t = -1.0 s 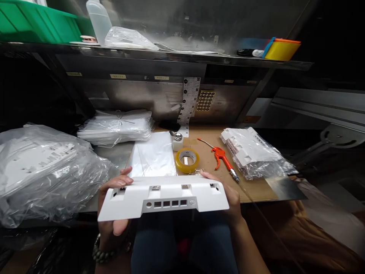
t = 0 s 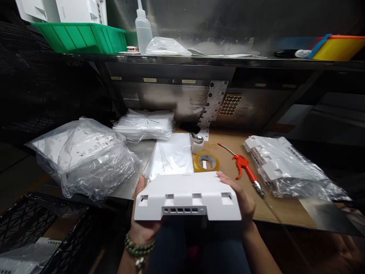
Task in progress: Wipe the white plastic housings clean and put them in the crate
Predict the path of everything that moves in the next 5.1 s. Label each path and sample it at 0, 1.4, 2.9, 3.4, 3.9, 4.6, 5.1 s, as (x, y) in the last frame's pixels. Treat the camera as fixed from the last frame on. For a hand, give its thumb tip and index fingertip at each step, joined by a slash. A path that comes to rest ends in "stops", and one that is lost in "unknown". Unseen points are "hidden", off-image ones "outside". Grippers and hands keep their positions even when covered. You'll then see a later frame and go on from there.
white plastic router housing: (187, 196) (152, 191) (157, 187) (161, 186) (165, 184) (168, 191) (168, 193)
small white wiping cloth: hidden (185, 174) (166, 198) (138, 232) (149, 248) (255, 200) (246, 200)
left hand: (147, 180)/(161, 178) (126, 206)/(125, 181) (138, 202)/(134, 184) unknown
right hand: (225, 193)/(223, 180) (187, 177)/(185, 173) (169, 205)/(165, 199) (150, 235)/(142, 230) (163, 242)/(157, 243) (256, 198)/(253, 195) (245, 198)/(244, 195)

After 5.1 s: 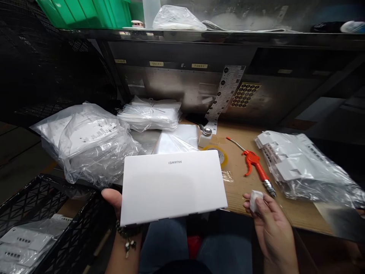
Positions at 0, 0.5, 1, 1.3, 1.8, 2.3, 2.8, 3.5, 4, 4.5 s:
white plastic router housing: (173, 186) (174, 190) (175, 193) (192, 187) (207, 185) (183, 166) (189, 171) (164, 174) (165, 178) hidden
small white wiping cloth: (256, 200) (253, 182) (244, 181) (262, 197) (293, 223) (244, 202) (245, 193) (246, 181) (230, 181) (227, 156)
right hand: (256, 198)/(254, 194) (250, 181)/(247, 175) (234, 185)/(230, 176) (245, 195)/(248, 189) (275, 218)/(268, 207) (242, 204)/(239, 186) (178, 215)/(163, 214) (247, 189)/(246, 185) (236, 187)/(233, 183) (235, 160)/(231, 155)

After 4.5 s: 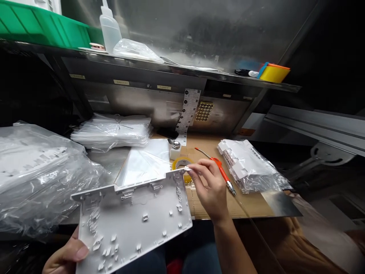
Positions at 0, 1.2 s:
small white wiping cloth: (187, 168) (162, 181)
right hand: (194, 171)/(189, 167) (171, 183)/(165, 179)

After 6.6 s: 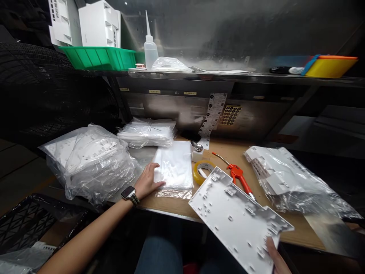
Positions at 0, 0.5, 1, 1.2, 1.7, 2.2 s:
white plastic router housing: hidden hidden (243, 223) (244, 222) (250, 219) (165, 221)
left hand: (165, 179)/(160, 168) (170, 179)/(175, 168) (163, 191)/(154, 184) (159, 184)/(160, 180) (158, 173)/(155, 171) (178, 184)/(171, 180)

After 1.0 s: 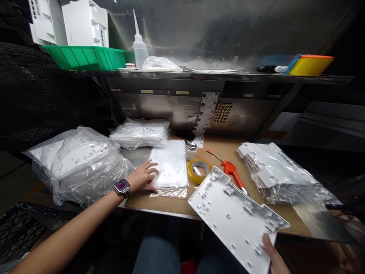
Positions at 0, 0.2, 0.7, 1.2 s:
white plastic router housing: (237, 217) (238, 216) (243, 213) (160, 221)
left hand: (159, 191)/(149, 184) (154, 185)/(155, 180) (153, 173)/(150, 171) (172, 183)/(166, 180)
right hand: (264, 232)/(250, 228) (264, 228)/(250, 223) (274, 231)/(259, 220) (199, 200)/(188, 198)

